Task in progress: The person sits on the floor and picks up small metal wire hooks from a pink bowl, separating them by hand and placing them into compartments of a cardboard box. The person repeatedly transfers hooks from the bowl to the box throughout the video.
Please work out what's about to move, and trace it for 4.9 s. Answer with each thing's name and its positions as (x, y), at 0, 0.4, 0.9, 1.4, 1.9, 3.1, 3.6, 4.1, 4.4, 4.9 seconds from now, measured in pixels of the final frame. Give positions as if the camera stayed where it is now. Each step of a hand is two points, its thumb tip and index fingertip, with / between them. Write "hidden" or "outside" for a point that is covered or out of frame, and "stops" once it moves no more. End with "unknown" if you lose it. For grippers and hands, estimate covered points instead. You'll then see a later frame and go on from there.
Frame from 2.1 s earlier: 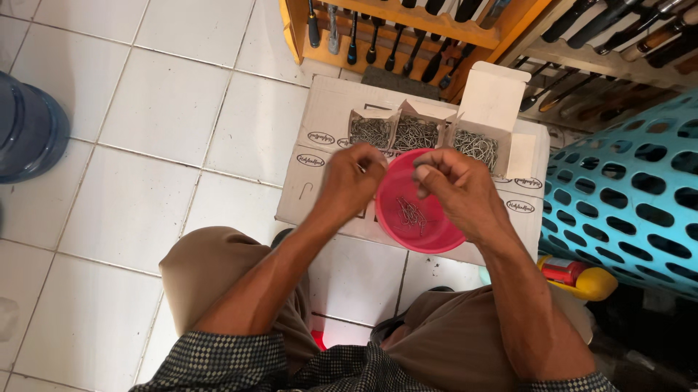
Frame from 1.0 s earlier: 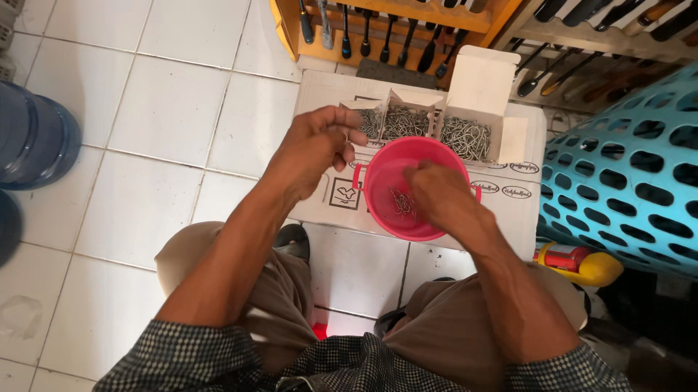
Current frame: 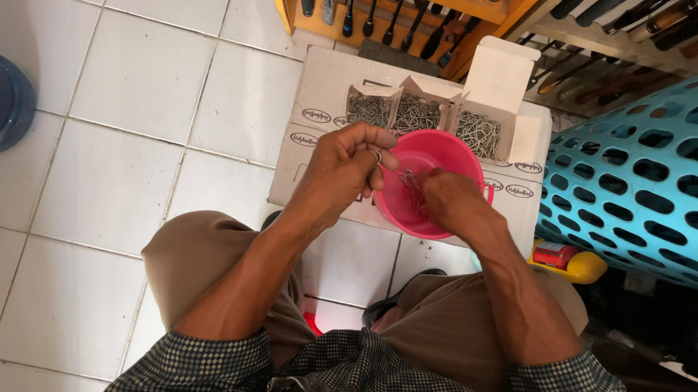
small metal wire hook: hidden hidden hidden hidden (411, 182) (427, 175) (439, 173) (435, 181) hidden hidden
left hand: (370, 158)/(394, 143) (372, 160)/(398, 146) (374, 162)/(401, 150) (376, 165)/(402, 153) (376, 167)/(403, 156) (420, 179)/(423, 182) (422, 172)/(428, 174) (429, 182)/(432, 183) (385, 143)/(388, 148) (356, 120)/(350, 122)
right hand: (427, 203)/(430, 200) (418, 191)/(424, 191) (420, 186)/(421, 186) (418, 191)/(425, 187) (426, 184)/(422, 182) (435, 184)/(423, 187) (457, 182)/(444, 169) (437, 191)/(435, 167) (450, 181)/(448, 162) (452, 188)/(447, 178)

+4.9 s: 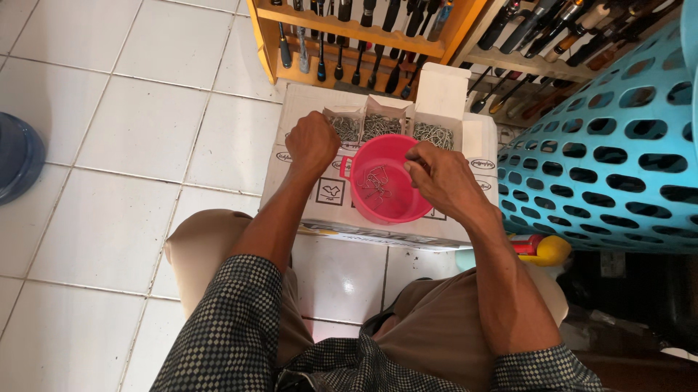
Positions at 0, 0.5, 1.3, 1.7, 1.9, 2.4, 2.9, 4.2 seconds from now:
small metal wire hook: hidden hidden hidden (392, 170) (388, 167) (382, 156) hidden hidden
left hand: (328, 131)/(324, 135) (335, 128)/(334, 131) (338, 141)/(355, 136) (359, 159)/(372, 157) (378, 166)/(385, 162) (380, 162)/(384, 162) (347, 139)/(351, 139) (342, 123)/(338, 122)
right hand: (408, 167)/(404, 162) (400, 174)/(392, 171) (381, 184)/(378, 184) (400, 167)/(388, 161) (397, 163)/(390, 150) (388, 155)/(383, 143) (388, 152)/(385, 146) (387, 189)/(387, 189)

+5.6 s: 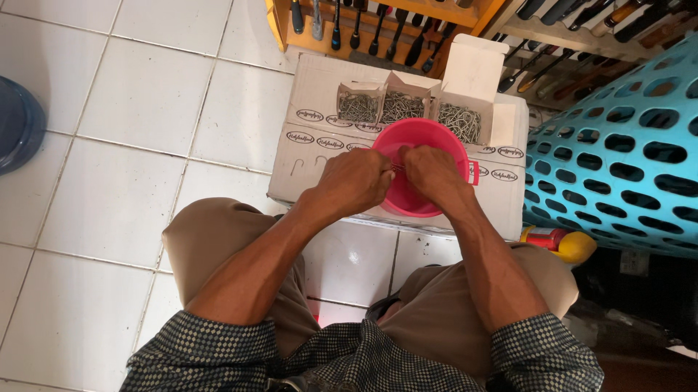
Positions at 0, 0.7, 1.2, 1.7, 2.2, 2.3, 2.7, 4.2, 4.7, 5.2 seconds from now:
small metal wire hook: hidden hidden hidden hidden hidden hidden hidden (405, 158) (401, 143) hidden
left hand: (385, 175)/(382, 190) (380, 172)/(375, 187) (399, 157)/(398, 164) (403, 153)/(405, 156) (341, 108)/(341, 113) (338, 112)/(340, 117) (344, 109)/(342, 111) (393, 148)/(399, 151) (397, 147)/(402, 145) (354, 108)/(359, 110)
right hand: (409, 166)/(413, 174) (402, 172)/(402, 175) (422, 157)/(405, 160) (418, 154)/(410, 131) (421, 170)/(418, 158) (416, 183)/(413, 167) (403, 179)/(406, 185) (418, 161)/(407, 146) (408, 140)/(404, 145) (412, 156)/(410, 154)

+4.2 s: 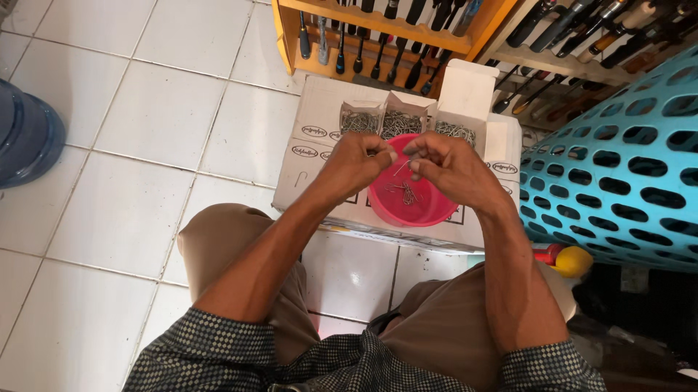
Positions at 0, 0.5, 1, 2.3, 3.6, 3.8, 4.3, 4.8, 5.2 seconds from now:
small metal wire hook: (402, 166) (398, 152) hidden hidden hidden hidden hidden hidden hidden
left hand: (391, 156)/(397, 160) (394, 156)/(400, 154) (355, 121)/(360, 124) (369, 123)/(363, 121) (375, 173)/(363, 175) (375, 173)/(364, 175) (380, 169)/(368, 172) (371, 139)/(379, 147) (392, 158)/(399, 152)
right hand: (414, 168)/(404, 154) (404, 149)/(401, 154) (409, 165)/(407, 164) (391, 186)/(395, 188) (404, 183)/(405, 184) (389, 187)/(394, 185) (388, 189)/(395, 188) (416, 169)/(408, 169) (418, 162)/(414, 161)

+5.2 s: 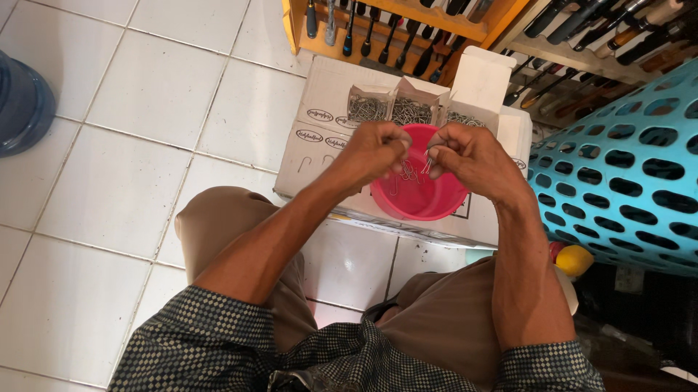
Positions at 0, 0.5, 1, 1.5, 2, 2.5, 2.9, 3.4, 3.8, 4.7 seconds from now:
small metal wire hook: (428, 166) (436, 150) (403, 161) (413, 143) hidden hidden hidden hidden hidden hidden
left hand: (403, 146)/(409, 141) (413, 160)/(414, 164) (400, 117)/(420, 148) (381, 107)/(388, 117) (347, 70)/(357, 75) (365, 124)/(353, 134) (370, 144)/(358, 149) (371, 147)/(358, 151) (371, 145)/(362, 150) (397, 137)/(405, 144)
right hand: (430, 152)/(426, 150) (441, 145)/(434, 145) (410, 154)/(407, 153) (422, 137)/(418, 136) (386, 101)/(389, 118) (379, 105)/(383, 105) (402, 161)/(403, 163) (391, 196)/(400, 188) (399, 188)/(402, 183) (431, 154)/(418, 148)

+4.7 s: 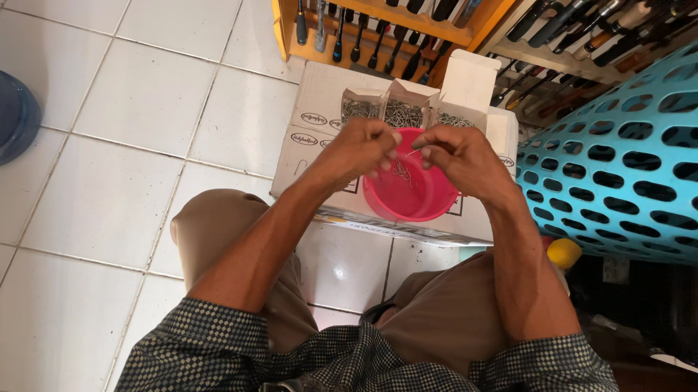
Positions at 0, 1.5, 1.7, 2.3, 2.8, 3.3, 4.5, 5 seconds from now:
large silver wire hook: hidden (390, 161) (395, 162) hidden hidden hidden hidden (369, 120)
small metal wire hook: (414, 151) (400, 155) (401, 158) (400, 148) hidden hidden hidden hidden
left hand: (392, 137)/(399, 144) (395, 162)/(405, 142) (394, 164)/(408, 146) (395, 149)/(403, 142) (314, 53)/(320, 54) (310, 53)/(319, 59) (368, 96)/(377, 113) (359, 82)/(381, 100)
right hand: (425, 153)/(412, 147) (404, 157)/(401, 155) (403, 157)/(400, 156) (403, 147)/(399, 140) (407, 129)/(404, 130) (366, 105)/(367, 110) (386, 165)/(394, 167) (388, 178)/(392, 179)

